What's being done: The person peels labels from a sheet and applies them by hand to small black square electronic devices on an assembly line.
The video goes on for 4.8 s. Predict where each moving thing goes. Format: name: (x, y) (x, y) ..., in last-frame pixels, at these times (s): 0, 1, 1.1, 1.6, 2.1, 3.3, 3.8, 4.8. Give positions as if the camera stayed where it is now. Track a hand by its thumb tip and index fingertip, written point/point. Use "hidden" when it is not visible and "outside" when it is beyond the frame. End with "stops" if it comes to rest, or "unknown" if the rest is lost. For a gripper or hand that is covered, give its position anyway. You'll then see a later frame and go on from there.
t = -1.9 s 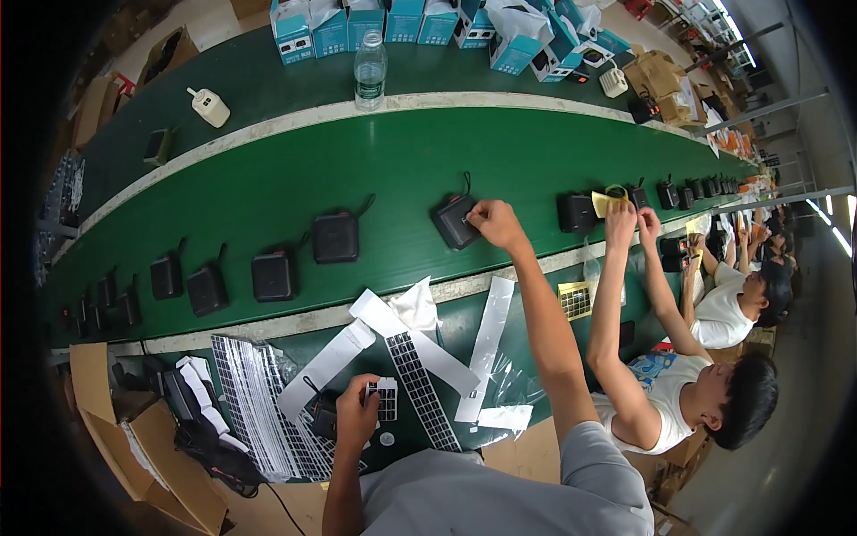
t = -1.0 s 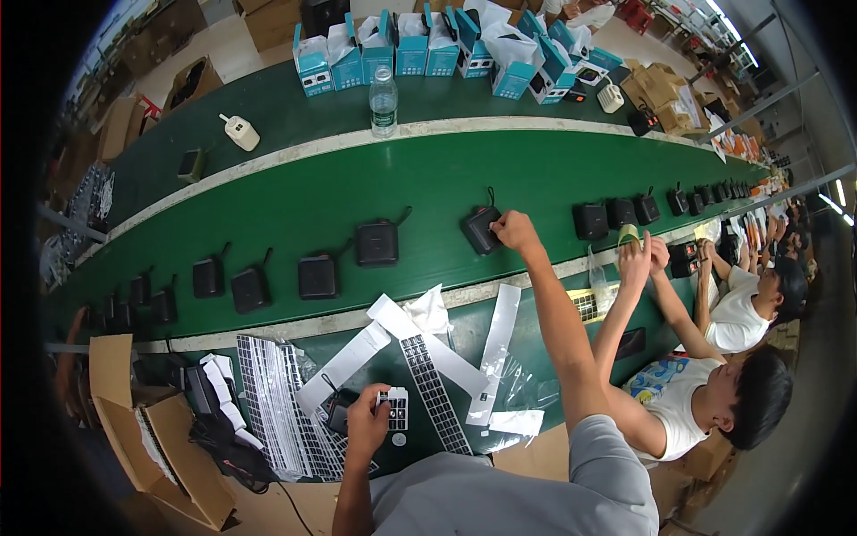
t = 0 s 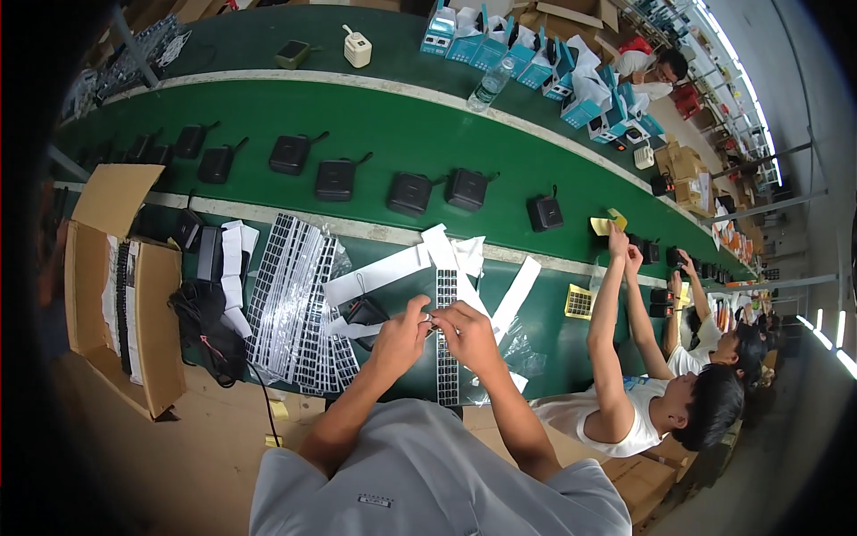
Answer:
small folded label sheet: (428, 322) (438, 313) (436, 310) (418, 320) (417, 337) (426, 307) (440, 339) (444, 342)
left hand: (428, 325)/(424, 301) (428, 321)/(429, 307) (426, 316)/(425, 302) (414, 327)/(415, 304) (409, 345)/(408, 320) (424, 325)/(419, 287) (446, 358)/(450, 319) (437, 345)/(431, 343)
right hand: (440, 321)/(436, 312) (440, 299)/(445, 295) (438, 298)/(443, 295) (500, 202)/(500, 209) (500, 201)/(502, 208) (438, 316)/(445, 310) (440, 339)/(430, 336) (450, 338)/(445, 342)

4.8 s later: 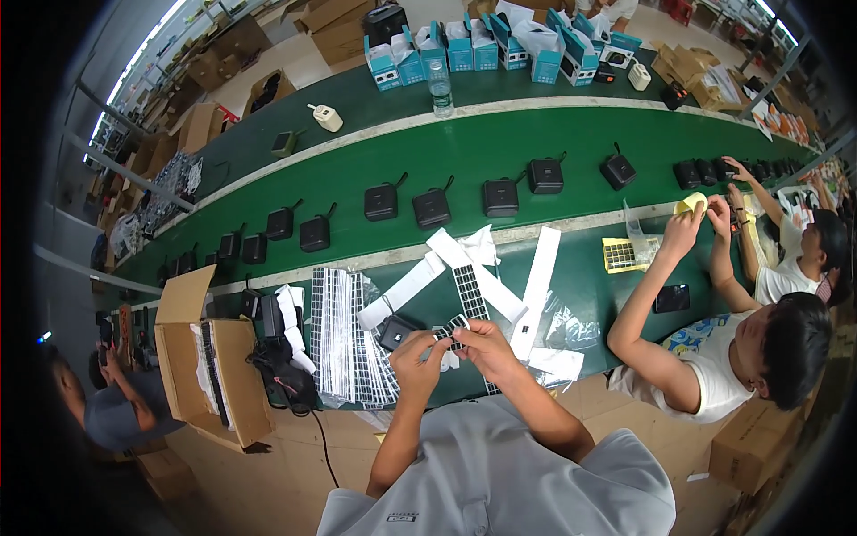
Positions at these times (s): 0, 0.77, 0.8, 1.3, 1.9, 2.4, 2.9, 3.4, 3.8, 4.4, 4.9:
small folded label sheet: (450, 334) (452, 332) (452, 332) (453, 325) (443, 351) (450, 370) (453, 367) (444, 372) (432, 347) (426, 334) (443, 325)
left hand: (444, 338)/(438, 338) (446, 337)/(443, 333) (446, 338)/(443, 333) (447, 329)/(447, 322) (441, 340)/(431, 348) (452, 361)/(442, 367) (452, 359)/(442, 365) (441, 365)/(436, 368) (424, 338)/(422, 350) (414, 321)/(419, 329) (442, 322)/(443, 325)
right hand: (455, 329)/(451, 333) (455, 330)/(457, 322) (455, 330)/(458, 322) (465, 322)/(465, 315) (543, 211)/(545, 218) (549, 194)/(554, 201) (547, 185)/(562, 172) (556, 182)/(567, 173) (441, 305)/(440, 298) (512, 217)/(512, 220) (536, 200)/(541, 204)

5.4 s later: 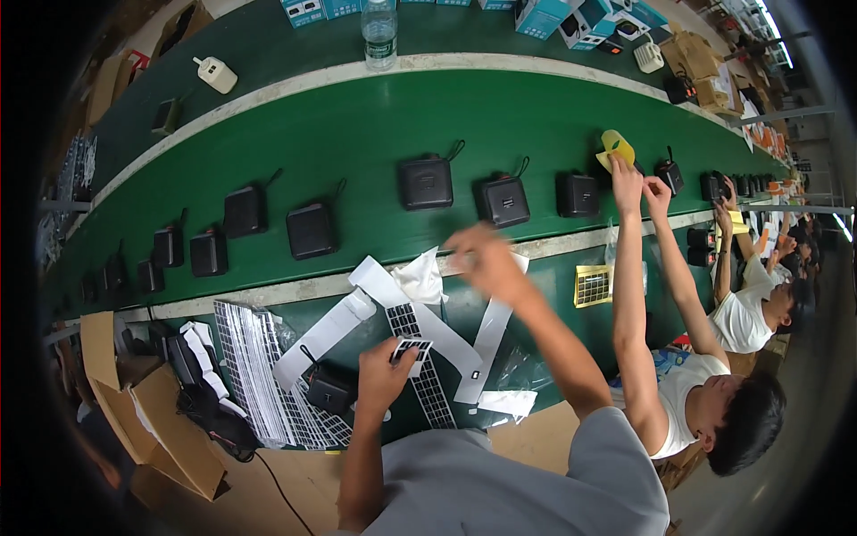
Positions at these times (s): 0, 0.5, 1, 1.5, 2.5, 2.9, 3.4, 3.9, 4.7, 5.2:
small folded label sheet: (411, 352) (421, 335) (400, 328) (403, 352) (392, 352) (387, 356) (395, 356) (394, 348) (390, 353) (391, 336)
left hand: (415, 351)/(405, 353) (425, 340)/(419, 331) (404, 327)/(395, 326) (406, 351)/(395, 354) (393, 351)/(382, 329) (386, 351)/(375, 333) (390, 355)/(387, 345) (389, 352)/(393, 346) (390, 346)/(386, 335) (390, 334)/(370, 316)
right hand: (446, 264)/(451, 251) (425, 320)/(423, 316) (436, 276)/(435, 275) (475, 176)/(480, 181) (403, 338)/(400, 324) (401, 349)/(393, 333) (411, 335)/(402, 329) (401, 344)/(402, 338) (456, 200)/(461, 205) (397, 319)/(394, 311)

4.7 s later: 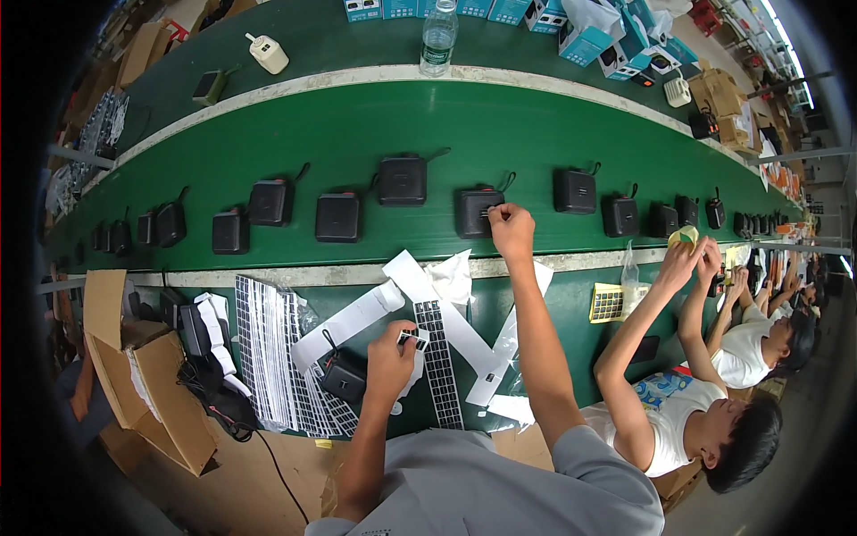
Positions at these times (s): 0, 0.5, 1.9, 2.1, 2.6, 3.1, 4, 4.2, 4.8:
small folded label sheet: (412, 346) (418, 329) (402, 326) (404, 338) (409, 326) (413, 337) (406, 332) stops
left hand: (414, 340)/(411, 328) (416, 327)/(399, 307) (400, 325)/(392, 303) (401, 338)/(393, 319) (407, 326)/(389, 304) (412, 333)/(394, 312) (407, 328)/(398, 317) (409, 327)/(399, 318) (412, 329)/(408, 319)
right hand: (491, 209)/(495, 214) (426, 313)/(424, 305) (460, 182)/(464, 194) (470, 172)/(476, 180) (443, 223)/(444, 220) (414, 323)/(410, 320) (407, 324)/(407, 313) (411, 324)/(414, 315) (416, 318)/(417, 310)

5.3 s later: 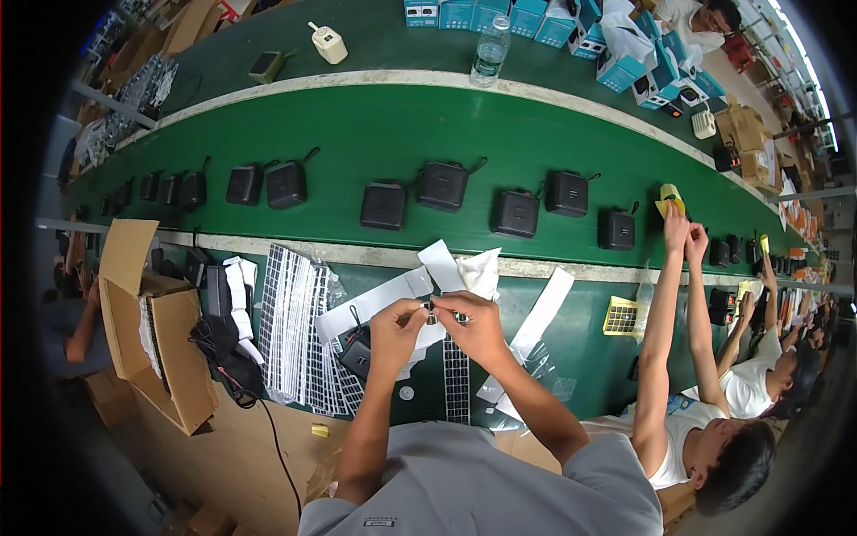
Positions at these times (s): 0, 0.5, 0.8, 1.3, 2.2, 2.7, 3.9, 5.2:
small folded label sheet: (428, 326) (431, 331) (435, 335) (447, 333) (459, 355) (461, 392) (454, 361) (456, 347)
left hand: (425, 314)/(423, 311) (423, 310)/(423, 312) (430, 314)/(429, 316) (445, 338)/(445, 331) (459, 346)/(460, 339) (474, 374)/(470, 358) (451, 360)/(446, 339) (460, 340)/(454, 330)
right hand: (439, 311)/(438, 300) (435, 317)/(434, 306) (441, 316)/(437, 306) (458, 316)/(460, 300) (470, 342)/(477, 333) (547, 252)/(543, 256) (497, 323)/(497, 321) (495, 337)/(498, 333)

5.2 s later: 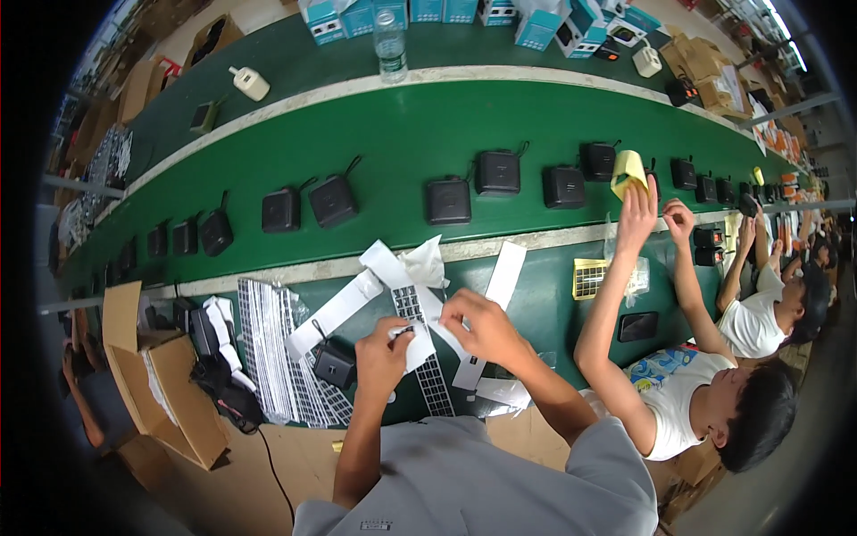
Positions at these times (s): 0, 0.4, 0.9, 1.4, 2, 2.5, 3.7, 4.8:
small folded label sheet: (411, 343) (399, 350) (404, 354) (406, 350) (427, 333) (412, 334) (421, 351) (340, 342)
left hand: (413, 336)/(405, 326) (397, 338)/(389, 327) (404, 335)/(395, 325) (408, 332)/(400, 322) (425, 325)/(415, 310) (404, 332)/(400, 315) (417, 341)/(407, 332) (424, 318)/(398, 310)
right hand: (444, 326)/(447, 321) (520, 167)/(523, 175) (522, 170)/(528, 177) (542, 168)/(556, 179) (431, 312)/(431, 306) (521, 198)/(524, 207) (420, 335)/(422, 329) (458, 174)/(469, 175)

